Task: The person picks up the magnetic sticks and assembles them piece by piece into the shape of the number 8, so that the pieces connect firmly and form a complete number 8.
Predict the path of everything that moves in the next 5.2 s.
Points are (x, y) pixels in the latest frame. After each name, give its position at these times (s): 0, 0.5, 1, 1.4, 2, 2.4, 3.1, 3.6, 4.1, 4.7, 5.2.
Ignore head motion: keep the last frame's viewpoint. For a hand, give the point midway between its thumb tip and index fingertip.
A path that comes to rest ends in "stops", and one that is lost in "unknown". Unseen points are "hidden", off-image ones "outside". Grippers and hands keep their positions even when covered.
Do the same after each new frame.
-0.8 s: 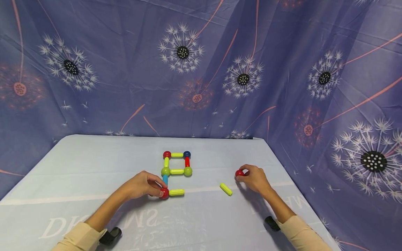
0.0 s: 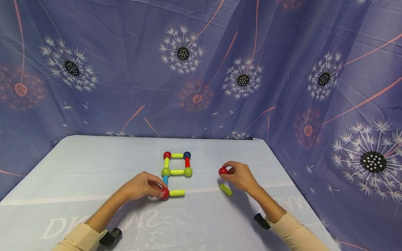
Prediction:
red magnetic ball: (223, 172) (210, 177) (198, 185) (193, 191) (190, 192) stops
right hand: (222, 174) (209, 180) (196, 189) (191, 194) (188, 196) (187, 196) (193, 193) (209, 185) (219, 184) (223, 190) (223, 192)

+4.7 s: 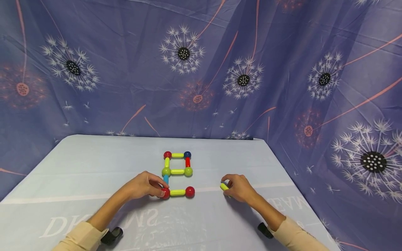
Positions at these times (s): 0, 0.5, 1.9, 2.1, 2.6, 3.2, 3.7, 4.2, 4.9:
yellow-green magnetic stick: (225, 188) (225, 188) (201, 179) (199, 178) (194, 176) (189, 177) stops
right hand: (224, 190) (223, 191) (198, 181) (196, 179) (191, 177) (186, 178) (186, 177) stops

